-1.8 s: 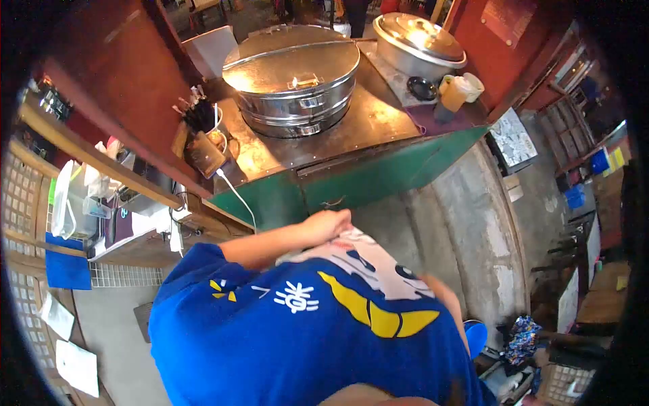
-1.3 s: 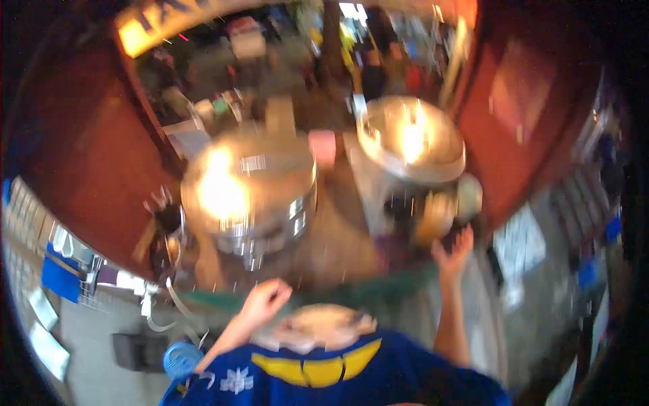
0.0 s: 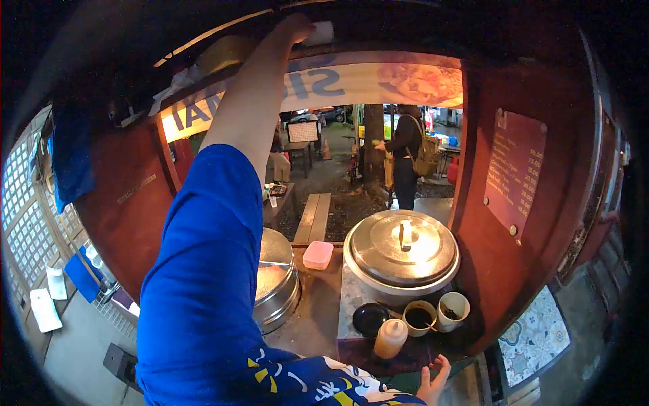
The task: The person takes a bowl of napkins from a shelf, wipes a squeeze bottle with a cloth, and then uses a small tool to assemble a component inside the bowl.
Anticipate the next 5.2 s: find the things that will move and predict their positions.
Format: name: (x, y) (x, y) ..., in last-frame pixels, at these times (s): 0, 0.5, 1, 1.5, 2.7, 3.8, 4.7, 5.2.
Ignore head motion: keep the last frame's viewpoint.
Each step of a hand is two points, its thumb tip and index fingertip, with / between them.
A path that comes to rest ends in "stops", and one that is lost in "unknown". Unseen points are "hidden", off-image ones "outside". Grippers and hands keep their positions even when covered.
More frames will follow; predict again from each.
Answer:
translucent plastic bowl: (318, 33) (300, 30) (327, 205) (316, 214) (328, 239) (310, 318) (315, 309) (315, 309)
white folded plastic packet: hidden (285, 24) (296, 203) (259, 207) (224, 69) hidden hidden hidden
left hand: (309, 27)/(309, 26) (265, 7)/outside (277, 195)/(283, 182) (238, 200)/(252, 192) (198, 85)/(193, 73) (191, 110)/(192, 104) (254, 369)/(250, 369) (266, 346)/(272, 346)
right hand: (425, 367)/(439, 355) (480, 322)/(493, 305) (356, 242)/(376, 188) (329, 237)/(334, 224) (355, 277)/(358, 268) (320, 338)/(324, 333) (319, 322)/(321, 322) (317, 310)/(320, 309)

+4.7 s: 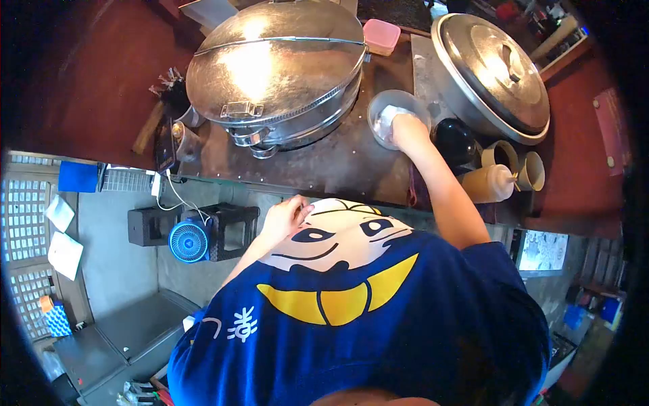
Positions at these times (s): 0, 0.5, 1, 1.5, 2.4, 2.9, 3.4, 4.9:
sauce squeeze bottle: (485, 185) (485, 185) (485, 185) (485, 185) (482, 186) (445, 186) (424, 187) (418, 184)
narrow plastic sauce bag: hidden (401, 117) (401, 145) (406, 152) (404, 167) (376, 190) (365, 176) (396, 176)
left hand: (308, 206)/(301, 205) (336, 177)/(342, 174) (401, 133)/(406, 133) (400, 149)/(400, 155) (411, 150)/(413, 151) (394, 152)/(396, 153) (376, 166)/(374, 164) (393, 181)/(399, 167)
right hand: (395, 132)/(395, 131) (402, 118)/(404, 117) (396, 161)/(395, 155) (454, 214)/(476, 211) (455, 197)/(491, 175) (426, 209)/(460, 169) (410, 213)/(439, 168) (420, 208)/(437, 165)

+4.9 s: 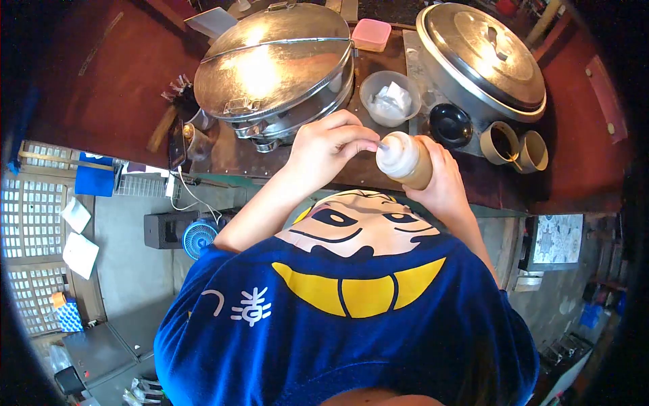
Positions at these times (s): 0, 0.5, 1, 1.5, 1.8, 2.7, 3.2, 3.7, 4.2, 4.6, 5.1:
sauce squeeze bottle: (405, 159) (409, 162) (413, 162) (412, 159) (415, 157) (485, 47) outside outside (516, 9) (525, 15) (524, 21)
narrow plastic sauce bag: (374, 146) (382, 154) (381, 152) (378, 151) (385, 149) (381, 89) (368, 97) (387, 100) (408, 108) (405, 109) (411, 109)
left hand: (372, 151)/(375, 137) (384, 160)/(392, 146) (380, 157)/(384, 147) (379, 152)/(384, 140) (383, 157)/(386, 147) (404, 87)/(395, 76) (400, 52)/(399, 51) (407, 55)/(417, 52) (428, 63)/(435, 59) (436, 69)/(445, 66) (437, 73)/(443, 69)
right hand: (410, 184)/(420, 138) (415, 186)/(424, 140) (425, 187)/(427, 140) (426, 184)/(427, 136) (428, 181)/(427, 134) (495, 52)/(441, 14) (487, 8)/outside (497, 9)/outside (534, 12)/outside (542, 20)/outside (533, 28)/outside

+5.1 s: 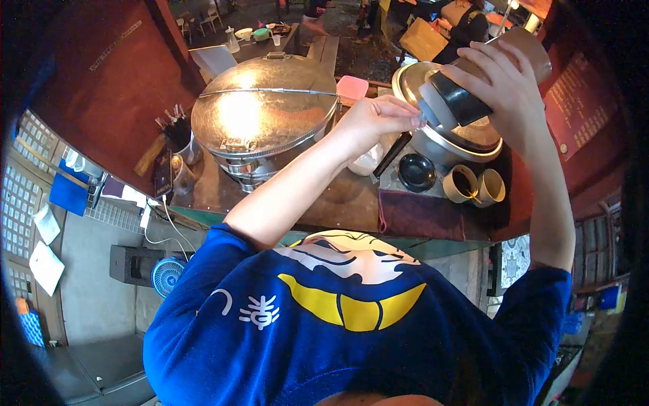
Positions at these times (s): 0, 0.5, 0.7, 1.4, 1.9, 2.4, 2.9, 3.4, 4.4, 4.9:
sauce squeeze bottle: (481, 81) (472, 117) (459, 142) (436, 186) (436, 193) stops
narrow plastic sauce bag: (393, 153) (390, 160) (383, 165) (376, 178) (356, 182) (350, 187) (348, 190) (352, 189) (350, 181) (346, 189)
left hand: (415, 125)/(419, 122) (408, 137)/(408, 135) (404, 144)/(404, 142) (382, 163)/(385, 162) (357, 171)/(361, 168) (356, 178)/(358, 175) (354, 169)/(355, 165) (355, 168)/(358, 164) (351, 150)/(351, 149) (346, 153)/(348, 150)
right hand: (487, 86)/(449, 64) (480, 122)/(458, 94) (465, 148)/(457, 117) (414, 197)/(443, 177) (404, 202)/(411, 191) (365, 168)/(364, 163) (361, 176)/(361, 164) (357, 176)/(357, 169) (348, 169)/(346, 164) (341, 170)/(340, 164)

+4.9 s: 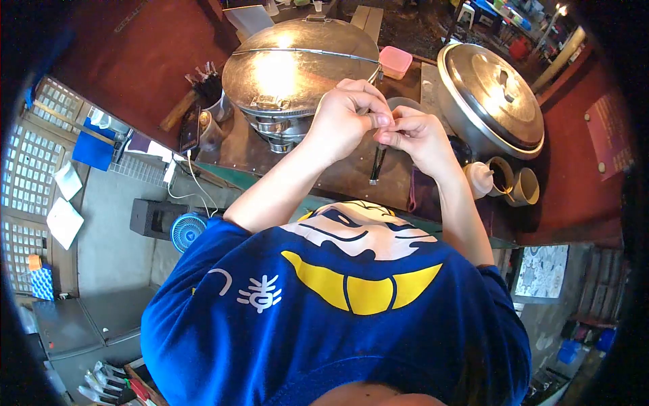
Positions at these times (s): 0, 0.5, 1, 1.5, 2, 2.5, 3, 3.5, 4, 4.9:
narrow plastic sauce bag: (379, 160) (382, 143) (376, 163) (386, 153) (399, 156) (396, 173) (388, 144) (381, 175) (378, 167) (396, 149)
left hand: (384, 122)/(386, 118) (396, 155)/(381, 131) (384, 137)/(403, 150) (390, 157)/(385, 155) (387, 147)/(397, 129) (375, 148)/(379, 149) (373, 140)/(372, 137) (407, 145)/(419, 145) (408, 157)/(419, 155) (402, 151)/(402, 149)
right hand: (377, 140)/(376, 133) (390, 124)/(390, 124) (400, 123)/(399, 125) (406, 125)/(403, 127) (387, 151)/(391, 150) (385, 160)/(390, 154) (401, 152)/(400, 148) (428, 138)/(424, 134) (431, 140)/(427, 140) (406, 140)/(409, 143)

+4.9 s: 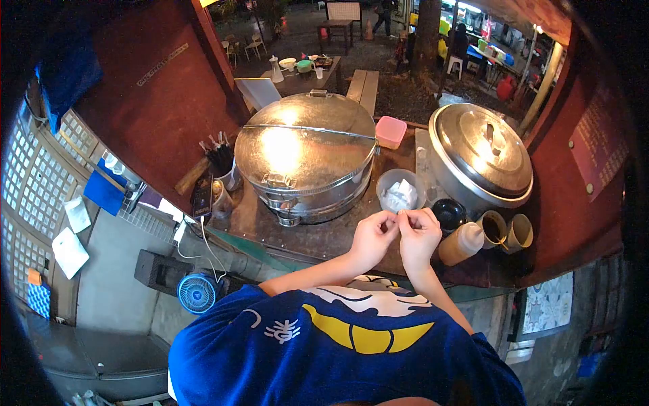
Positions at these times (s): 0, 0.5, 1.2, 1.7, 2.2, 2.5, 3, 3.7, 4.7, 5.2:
narrow plastic sauce bag: (392, 222) (393, 218) (397, 240) (395, 241) (394, 241) (389, 247) (391, 246) (391, 249) (395, 245) (393, 245)
right hand: (401, 214)/(404, 217) (398, 210)/(400, 209) (400, 230)/(399, 227) (398, 230)/(402, 227) (398, 232)/(400, 227) (397, 231)/(399, 227) (401, 233)/(403, 229) stops

